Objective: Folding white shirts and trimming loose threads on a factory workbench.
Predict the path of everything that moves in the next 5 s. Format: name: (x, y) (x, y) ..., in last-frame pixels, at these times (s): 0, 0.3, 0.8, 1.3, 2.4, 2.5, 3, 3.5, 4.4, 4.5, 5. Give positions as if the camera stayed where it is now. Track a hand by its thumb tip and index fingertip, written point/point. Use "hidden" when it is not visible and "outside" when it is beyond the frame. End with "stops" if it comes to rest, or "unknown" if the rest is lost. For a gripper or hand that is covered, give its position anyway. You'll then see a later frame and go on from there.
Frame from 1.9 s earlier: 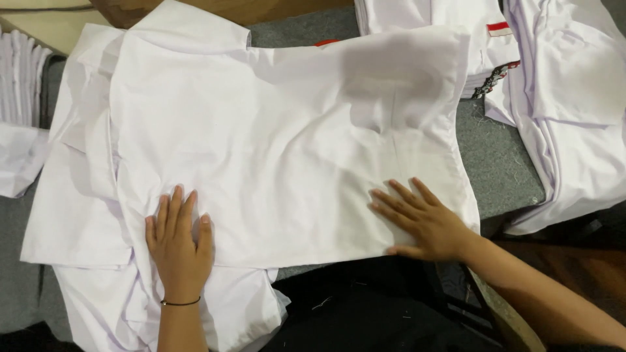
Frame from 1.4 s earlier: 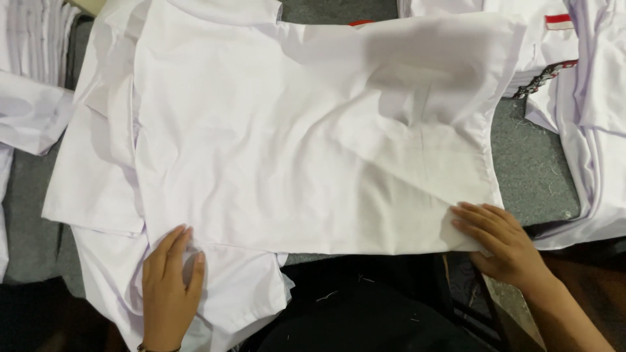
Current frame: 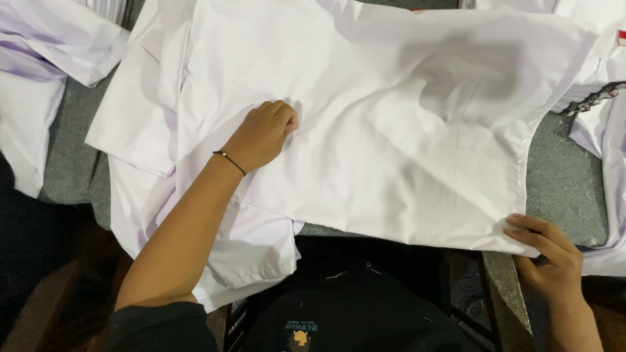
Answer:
white short-sleeved shirt: (357, 117) (355, 119) (352, 114) (351, 120) (351, 126) (351, 128) (349, 127) (350, 129) (348, 133) (352, 131) (354, 130)
left hand: (277, 126)/(284, 133) (254, 160)/(242, 177) (260, 201)/(261, 210) (315, 290)/(346, 274) (313, 230)/(294, 183) (337, 266)/(339, 220) (329, 239)/(315, 183) (330, 225)/(318, 175) (348, 271)/(370, 237) (315, 219)/(317, 183) (134, 217)/(120, 187)

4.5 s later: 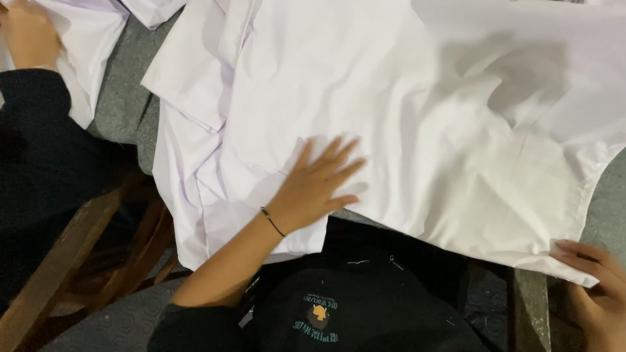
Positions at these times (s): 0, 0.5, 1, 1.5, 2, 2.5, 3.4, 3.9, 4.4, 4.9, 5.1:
white short-sleeved shirt: (411, 117) (408, 117) (421, 117) (421, 132) (428, 127) (431, 111) (426, 109) (422, 109) (424, 114) (436, 113) (436, 113)
left hand: (355, 201)/(363, 165) (177, 165)/(170, 132) (210, 159)/(240, 148) (195, 194)/(221, 189) (211, 170)/(228, 168) (218, 136)/(227, 125) (224, 111)/(237, 100) (226, 119)/(235, 108) (233, 130)/(235, 126) (240, 123)/(237, 112) (348, 151)/(348, 129)
right hand: (560, 265)/(553, 254) (560, 268)/(554, 254) (578, 281)/(566, 260) (592, 288)/(588, 273) (612, 272)/(607, 265) outside (600, 220)/(605, 231) (595, 216)/(607, 220) (603, 210)/(615, 213) outside (511, 201)/(516, 178)

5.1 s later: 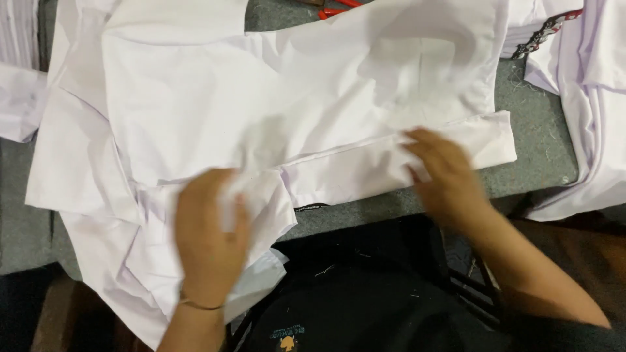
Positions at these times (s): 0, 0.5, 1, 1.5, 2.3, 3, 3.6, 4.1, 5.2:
left hand: (233, 193)/(223, 173) (320, 193)/(312, 160) (318, 195)/(310, 161) (319, 192)/(319, 161) (338, 178)/(346, 160) stops
right hand: (415, 163)/(408, 142) (460, 152)/(482, 123) (327, 200)/(323, 160) (470, 138)/(478, 116) (368, 157)/(370, 150) (370, 146)/(370, 145) (368, 156)/(369, 151) (372, 151)/(375, 148) (360, 88)/(364, 91)

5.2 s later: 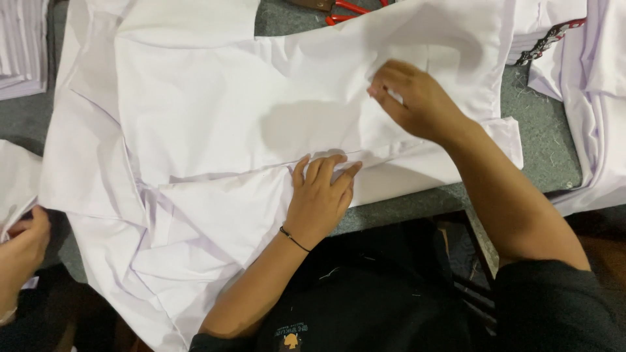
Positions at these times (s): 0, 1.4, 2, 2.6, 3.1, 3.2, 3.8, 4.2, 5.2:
red-handled scissors: (335, 7) hidden (470, 152) (454, 154) (435, 147) (433, 146) (427, 146) (423, 145) (421, 148)
left hand: (348, 180)/(357, 166) (355, 176)/(359, 163) (368, 161)/(373, 154) (362, 151)/(365, 161) (355, 142)/(356, 154) (360, 143)/(358, 153) (368, 146)/(352, 153) (370, 146)/(359, 159) (367, 139)/(353, 143)

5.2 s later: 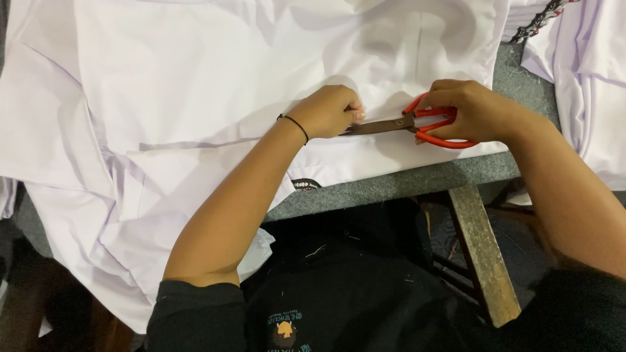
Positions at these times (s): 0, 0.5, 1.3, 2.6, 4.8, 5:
white short-sleeved shirt: (289, 90) (297, 92) (297, 92) (304, 89) (308, 105) (303, 105)
red-handled scissors: (413, 122) (413, 35) outside stops
left hand: (357, 113)/(343, 116) (306, 77)/(309, 95) (323, 107)/(315, 111) (386, 203)/(361, 141) (158, 210)/(136, 178) (246, 194)/(218, 161)
right hand: (426, 135)/(410, 116) (413, 69)/(418, 17) outside (428, 121)/(434, 93) (467, 108)/(475, 87) (351, 162)/(340, 138)

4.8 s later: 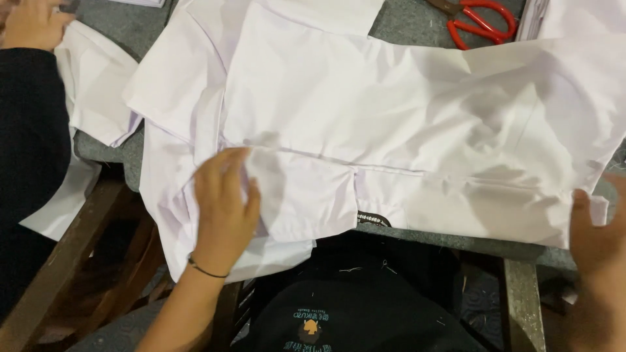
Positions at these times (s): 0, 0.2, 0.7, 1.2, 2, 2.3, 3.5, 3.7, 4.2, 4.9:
left hand: (255, 186)/(252, 154) (330, 198)/(316, 161) (334, 200)/(310, 154) (350, 215)/(350, 177) (370, 248)/(385, 222) (317, 190)/(307, 157) (331, 199)/(318, 159) unknown
right hand: (568, 190)/(584, 173) (435, 203)/(434, 178) (345, 155)/(323, 164) (388, 116)/(347, 145) (361, 137)/(347, 153) (359, 139)/(346, 153) (334, 181)/(333, 168) (336, 181)/(336, 171) (350, 185)/(342, 182) (357, 221)/(347, 208)

